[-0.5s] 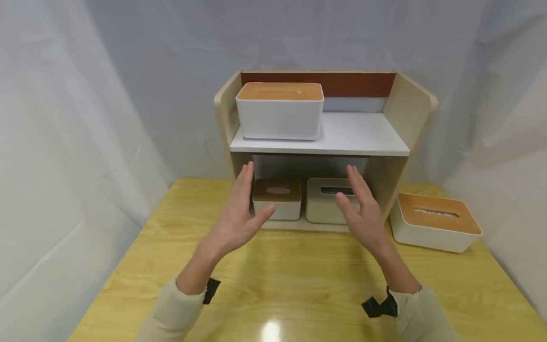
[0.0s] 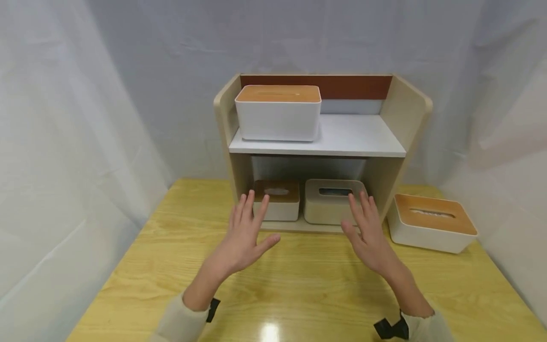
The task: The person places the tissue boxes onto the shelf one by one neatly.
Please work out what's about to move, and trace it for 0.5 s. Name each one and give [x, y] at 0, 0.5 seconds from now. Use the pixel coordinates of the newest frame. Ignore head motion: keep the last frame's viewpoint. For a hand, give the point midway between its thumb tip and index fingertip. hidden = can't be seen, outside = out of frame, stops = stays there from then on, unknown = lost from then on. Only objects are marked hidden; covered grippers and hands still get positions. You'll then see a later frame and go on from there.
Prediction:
left hand: [265, 213] [285, 217]
right hand: [337, 207] [355, 216]

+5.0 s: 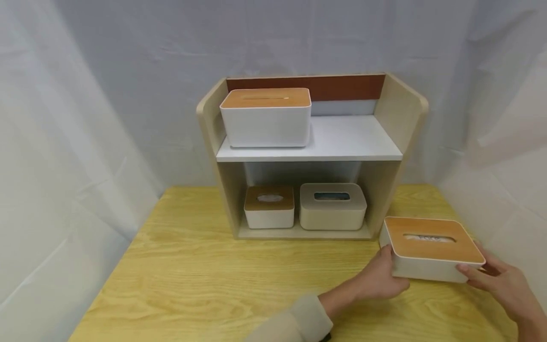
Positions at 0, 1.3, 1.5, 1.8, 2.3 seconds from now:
low white tissue box with wooden lid: [431, 248] [413, 232] [406, 226] [395, 217] hidden
left hand: [391, 260] [362, 251] [355, 247] [343, 240] unknown
right hand: [454, 250] [443, 241] [436, 237] [427, 230] unknown

